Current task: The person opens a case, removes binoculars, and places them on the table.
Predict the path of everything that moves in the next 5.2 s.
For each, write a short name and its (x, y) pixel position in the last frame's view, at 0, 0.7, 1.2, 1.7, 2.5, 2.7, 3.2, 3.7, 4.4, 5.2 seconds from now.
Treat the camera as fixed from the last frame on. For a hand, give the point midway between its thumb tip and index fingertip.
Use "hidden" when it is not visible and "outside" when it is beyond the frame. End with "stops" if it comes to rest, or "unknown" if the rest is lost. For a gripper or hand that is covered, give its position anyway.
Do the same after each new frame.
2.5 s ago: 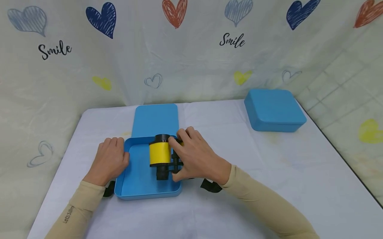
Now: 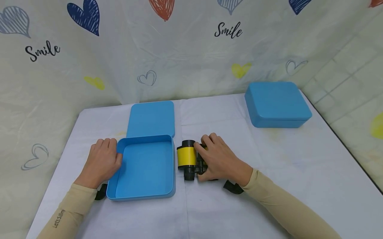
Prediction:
left hand: (120, 152) (119, 152) (120, 152) (119, 152) (120, 152) (120, 152) (120, 153) (123, 152) (128, 135) (167, 106)
right hand: (202, 162) (201, 162) (201, 163) (201, 163) (202, 163) (202, 163) (202, 164) (204, 165) (228, 139) (278, 112)

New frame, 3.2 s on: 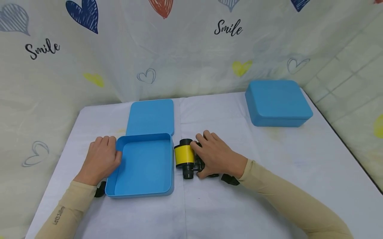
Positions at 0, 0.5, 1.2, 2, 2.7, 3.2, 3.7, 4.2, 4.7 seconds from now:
left hand: (119, 151) (122, 150) (126, 133) (166, 104) (198, 95) (216, 96) (232, 99) (246, 101) (260, 104)
right hand: (201, 163) (202, 164) (227, 138) (278, 111) (303, 100) (311, 101) (305, 99) (303, 100) (302, 104)

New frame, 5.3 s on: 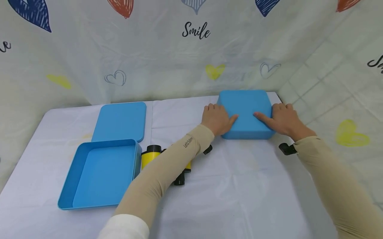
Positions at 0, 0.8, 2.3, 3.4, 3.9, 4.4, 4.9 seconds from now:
blue plastic case base: (245, 121) (241, 126) (236, 138) (232, 145) (229, 149) (226, 151) (223, 153)
blue plastic case lid: (246, 111) (243, 116) (236, 127) (232, 136) (230, 139) (226, 142) (223, 145)
left hand: (233, 115) (230, 121) (223, 133) (219, 144) (216, 147) (213, 151) (209, 153)
right hand: (272, 113) (268, 119) (263, 130) (260, 138) (258, 142) (256, 145) (253, 149)

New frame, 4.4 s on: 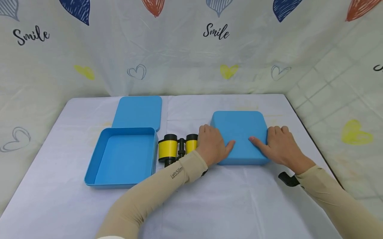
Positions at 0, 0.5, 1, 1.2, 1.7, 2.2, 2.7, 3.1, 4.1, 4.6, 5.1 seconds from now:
blue plastic case base: (239, 144) (236, 146) (235, 148) (234, 149) (232, 150) (235, 151) (238, 152) stops
blue plastic case lid: (241, 135) (237, 137) (236, 139) (235, 140) (233, 142) (236, 142) (238, 142) stops
left hand: (228, 143) (224, 145) (223, 148) (222, 149) (219, 150) (218, 151) (217, 133) (213, 126) (213, 130) stops
right hand: (267, 140) (264, 143) (263, 146) (262, 147) (261, 149) (262, 145) (267, 134) (263, 130) (263, 135) stops

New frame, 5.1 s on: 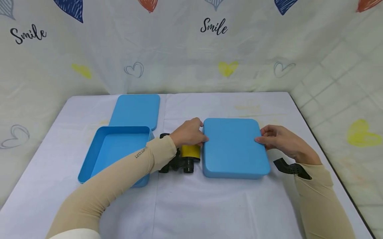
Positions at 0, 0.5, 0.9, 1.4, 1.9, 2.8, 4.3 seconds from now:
blue plastic case lid: (235, 145) (235, 145) (236, 145) (236, 146) (237, 146) (237, 143) (229, 105)
left hand: (210, 133) (210, 133) (210, 133) (210, 134) (210, 134) (210, 129) (204, 96)
right hand: (264, 138) (263, 138) (265, 138) (267, 139) (267, 138) (267, 134) (258, 98)

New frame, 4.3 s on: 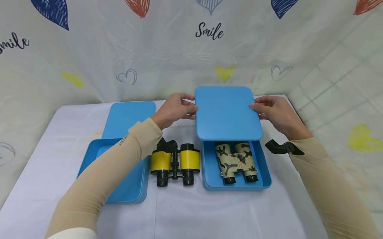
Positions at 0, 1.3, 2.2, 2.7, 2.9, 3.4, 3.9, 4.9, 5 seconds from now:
blue plastic case lid: (227, 113) (218, 103) (216, 111) (215, 114) stops
left hand: (201, 103) (197, 96) (196, 105) (197, 104) (198, 103) (201, 109) (206, 125) (210, 157) (209, 158)
right hand: (257, 103) (245, 95) (240, 100) (239, 101) (240, 100) (249, 103) (252, 118) (242, 159) (241, 160)

